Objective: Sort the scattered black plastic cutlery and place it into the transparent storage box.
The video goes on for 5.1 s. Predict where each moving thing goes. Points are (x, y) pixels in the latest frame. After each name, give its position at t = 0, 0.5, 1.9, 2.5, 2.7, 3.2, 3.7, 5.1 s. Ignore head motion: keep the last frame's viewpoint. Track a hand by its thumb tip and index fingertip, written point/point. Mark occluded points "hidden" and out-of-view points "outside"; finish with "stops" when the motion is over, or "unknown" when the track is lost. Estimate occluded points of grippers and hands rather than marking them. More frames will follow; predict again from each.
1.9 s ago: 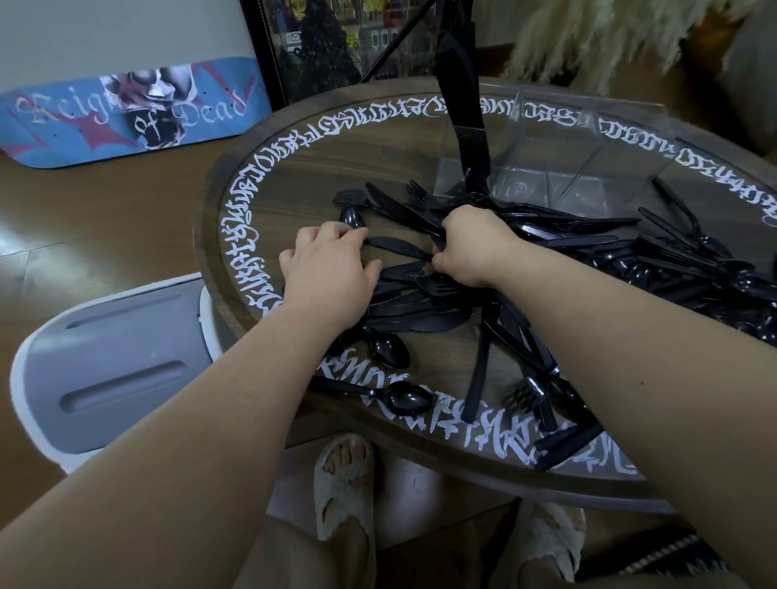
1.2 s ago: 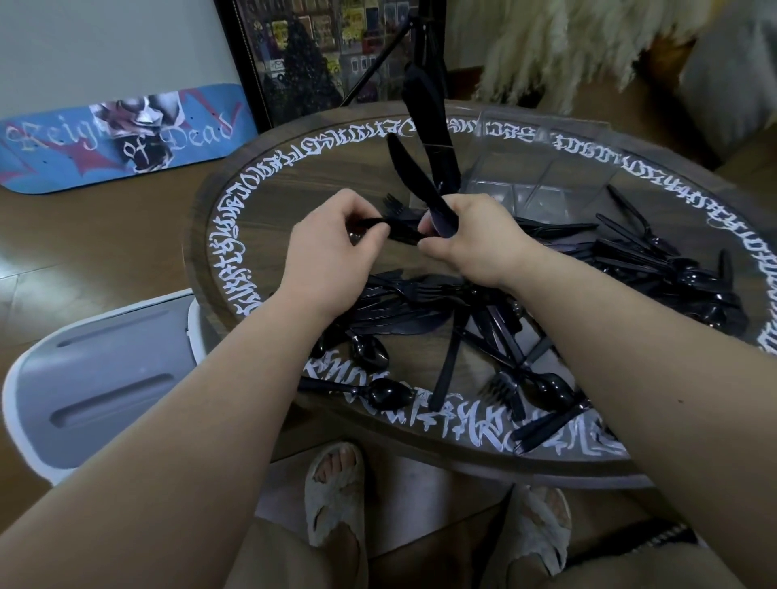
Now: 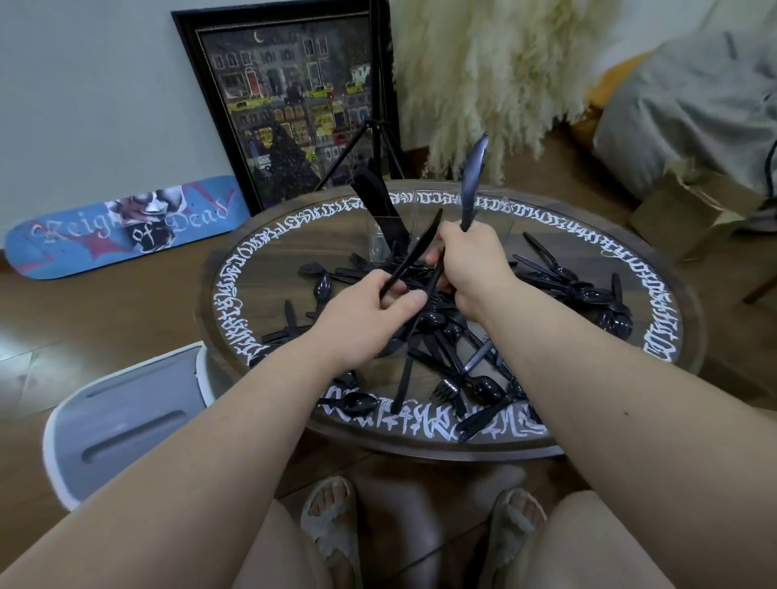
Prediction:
bunch of black plastic knives: (467, 213) (463, 212) (400, 261) (401, 249) (399, 238) (424, 142) (383, 193) hidden
left hand: (422, 287)/(408, 291) (380, 283)/(395, 290) (379, 290)/(376, 301) (381, 258)/(378, 260) (372, 249)/(373, 254) (347, 228)/(363, 196) (352, 237)/(365, 198) (345, 281)/(348, 269)
right hand: (447, 230)/(437, 238) (440, 217)/(430, 238) (417, 233)/(426, 214) (421, 219)/(420, 225) (411, 224)/(403, 223) (438, 135)/(427, 132) (385, 178)/(376, 177) (386, 289)/(394, 293)

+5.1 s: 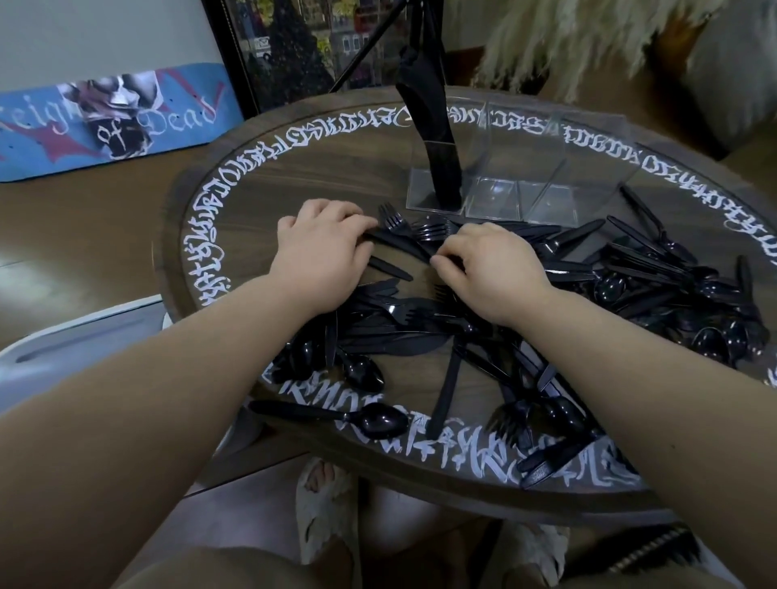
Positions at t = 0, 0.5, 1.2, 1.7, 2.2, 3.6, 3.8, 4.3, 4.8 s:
bunch of black plastic knives: (395, 240) (392, 245) (400, 241) (374, 217) (315, 196) (280, 241) (254, 224) (259, 240) (278, 247)
black plastic fork: hidden hidden (429, 224) (405, 214) (382, 240) hidden hidden hidden hidden
left hand: (372, 235)/(377, 216) (353, 236)/(345, 227) (381, 240)/(377, 233) (345, 217)/(352, 203) (281, 223)/(289, 202) (280, 284)/(270, 285) (260, 261)/(260, 256) (263, 278)/(259, 284) (283, 289)/(276, 293)
right hand: (432, 253)/(438, 256) (456, 259)/(463, 232) (453, 252)/(463, 236) (477, 256)/(471, 255) (469, 250)/(459, 234) (404, 269)/(412, 247) (413, 275)/(413, 244) (370, 317)/(368, 297) (417, 302)/(410, 291)

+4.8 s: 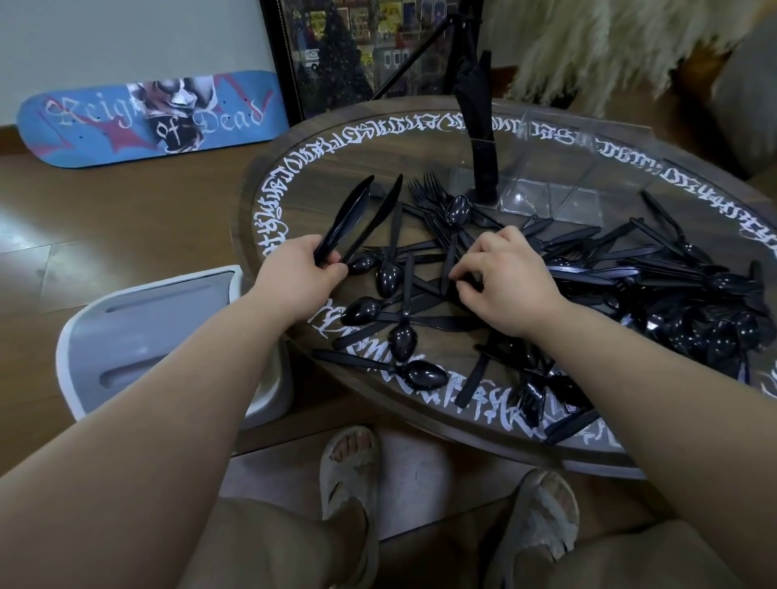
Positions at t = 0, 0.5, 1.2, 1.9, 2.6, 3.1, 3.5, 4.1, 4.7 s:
bunch of black plastic knives: (341, 223) (348, 231) (342, 231) (372, 205) (457, 206) (468, 216) (479, 224) (495, 236) (489, 244)
black plastic knife: hidden hidden hidden (462, 258) (517, 245) (530, 254) (520, 275) (511, 256) (512, 261)
left hand: (342, 261)/(336, 263) (348, 267)/(344, 270) (342, 267)/(339, 270) (375, 243)/(371, 246) (459, 246)/(466, 252) (468, 257)/(476, 265) (460, 242)/(460, 268) (484, 254)/(492, 272) (454, 242)/(465, 233)
right hand: (457, 279)/(449, 271) (412, 281)/(410, 277) (408, 325)/(422, 301) (513, 232)/(483, 233) (566, 224)/(564, 210) (577, 239)/(577, 229) (570, 232)/(584, 245) (543, 237)/(558, 234) (536, 244)/(546, 238)

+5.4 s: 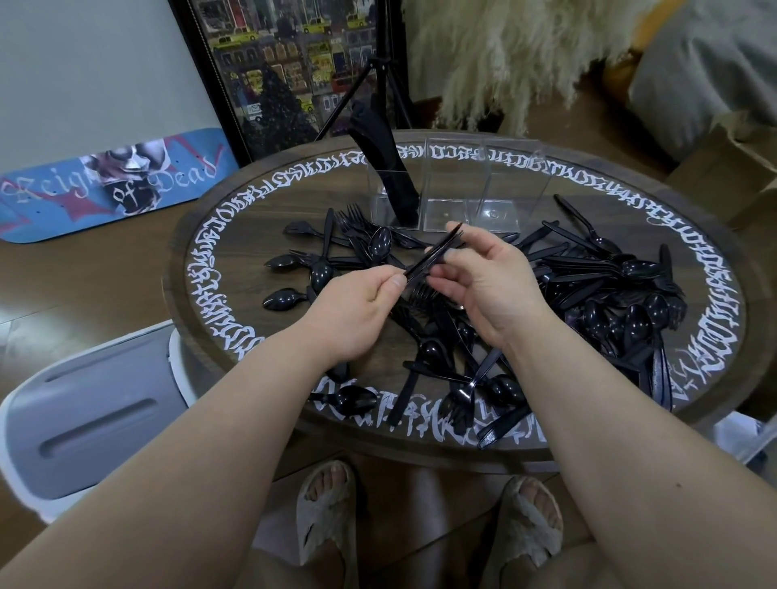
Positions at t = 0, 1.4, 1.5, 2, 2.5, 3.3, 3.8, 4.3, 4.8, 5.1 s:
bunch of black plastic knives: (419, 266) (456, 120) (441, 81) (387, 145) (382, 166) hidden hidden hidden hidden hidden
bunch of black plastic knives: hidden (307, 332) (307, 332) (307, 332) (307, 332) (314, 325) (275, 298) (256, 271) (269, 276) (286, 315)
black plastic spoon: (323, 334) (323, 334) (323, 334) (323, 334) (323, 334) (323, 334) (315, 338) (308, 347) (302, 359) (302, 359)
left hand: (399, 273)/(405, 298) (340, 178)/(357, 136) (340, 182)/(366, 139) (349, 188)/(374, 156) (329, 215)/(349, 177) (294, 331)/(291, 323) (248, 305)/(257, 297) (231, 290)/(236, 277) (282, 322)/(264, 278) (295, 400)/(278, 300)
right hand: (440, 253)/(440, 228) (488, 94)/(484, 88) (469, 47)/(464, 42) (381, 104)/(374, 104) (380, 150)/(376, 129) (363, 316)/(355, 304) (350, 298)/(345, 278) (348, 298)/(350, 264) (363, 308)/(367, 270) (377, 313)/(391, 279)

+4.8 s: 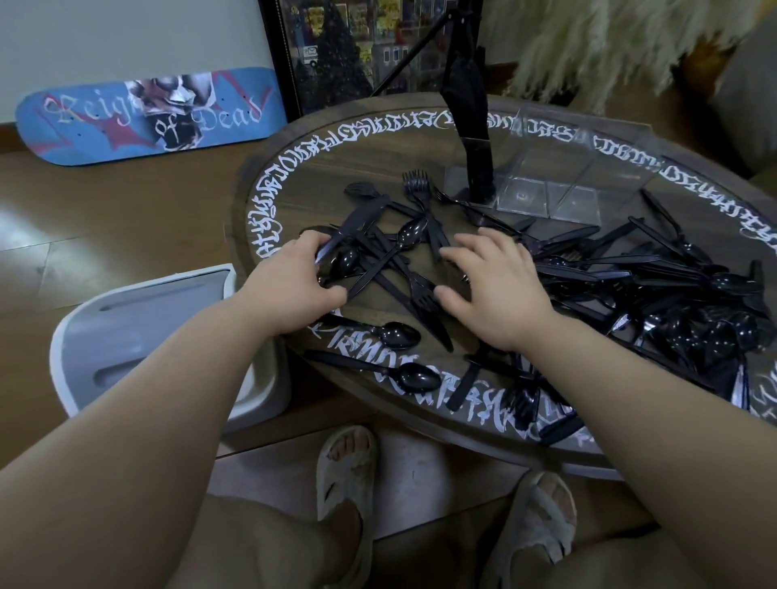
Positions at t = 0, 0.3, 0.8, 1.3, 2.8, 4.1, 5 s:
bunch of black plastic knives: (340, 236) (356, 279) (383, 251) (356, 229) (424, 232) (470, 304) (491, 259)
pair of black plastic knives: hidden hidden hidden hidden (492, 278) (511, 314) (559, 279)
black plastic spoon: (380, 369) (385, 371) (415, 339) (421, 344) (421, 344) hidden hidden
black plastic spoon: (364, 327) (364, 327) (390, 302) (388, 306) hidden hidden hidden
black plastic fork: hidden hidden hidden hidden (534, 392) (534, 392) (565, 364)
left hand: (350, 286)/(333, 237) (358, 368)/(346, 263) (385, 295)/(365, 248) (335, 257)/(337, 239) (423, 272)/(406, 262) (471, 337)/(446, 331) (481, 286)/(460, 290)
right hand: (435, 283)/(441, 244) (451, 291)/(464, 257) (499, 286)/(500, 253) (447, 289)/(447, 245) (524, 289)/(518, 277) (518, 332)/(537, 334) (569, 294)/(572, 291)

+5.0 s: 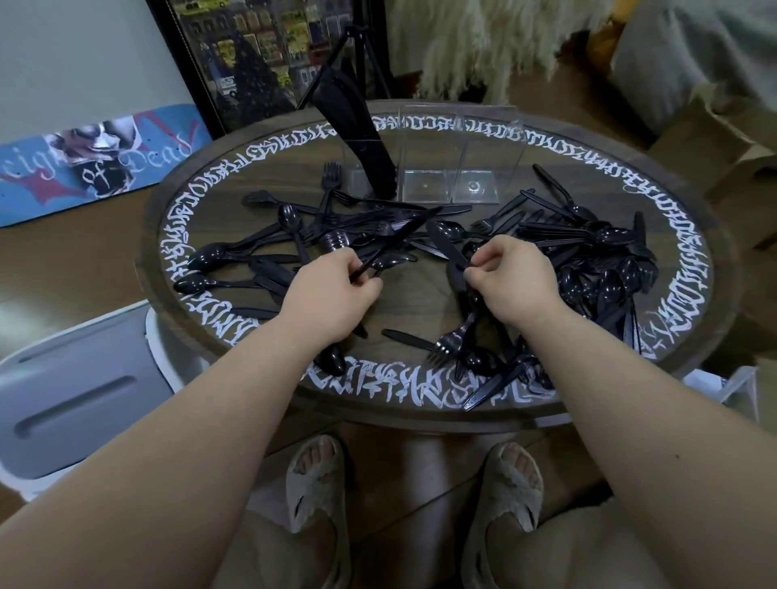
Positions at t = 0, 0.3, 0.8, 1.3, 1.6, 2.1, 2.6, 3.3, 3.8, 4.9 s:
bunch of black plastic knives: (386, 247) (394, 247) (384, 241) (374, 228) (388, 225) (394, 229) (388, 214) (411, 227) (411, 247) (394, 225)
pair of black plastic knives: (455, 255) (452, 270) (438, 265) (453, 203) (457, 208) (473, 215) (470, 230) hidden hidden hidden
black plastic fork: (463, 330) (460, 338) (453, 348) (446, 338) stops
left hand: (380, 273)/(363, 280) (395, 282)/(377, 275) (386, 265)/(371, 269) (380, 248)/(378, 265) (396, 255)/(396, 272) (362, 242)/(371, 265) (366, 236)/(375, 269) (394, 244)/(399, 278) (391, 254)/(393, 244) (360, 235)/(375, 228)
right hand: (466, 268)/(469, 264) (455, 282)/(473, 285) (448, 278)/(457, 278) (459, 212)/(453, 213) (438, 201)/(443, 230) (440, 211)/(442, 220) (458, 216)/(451, 221) (435, 205)/(453, 200) (459, 218)/(448, 217) (426, 212)/(434, 198)

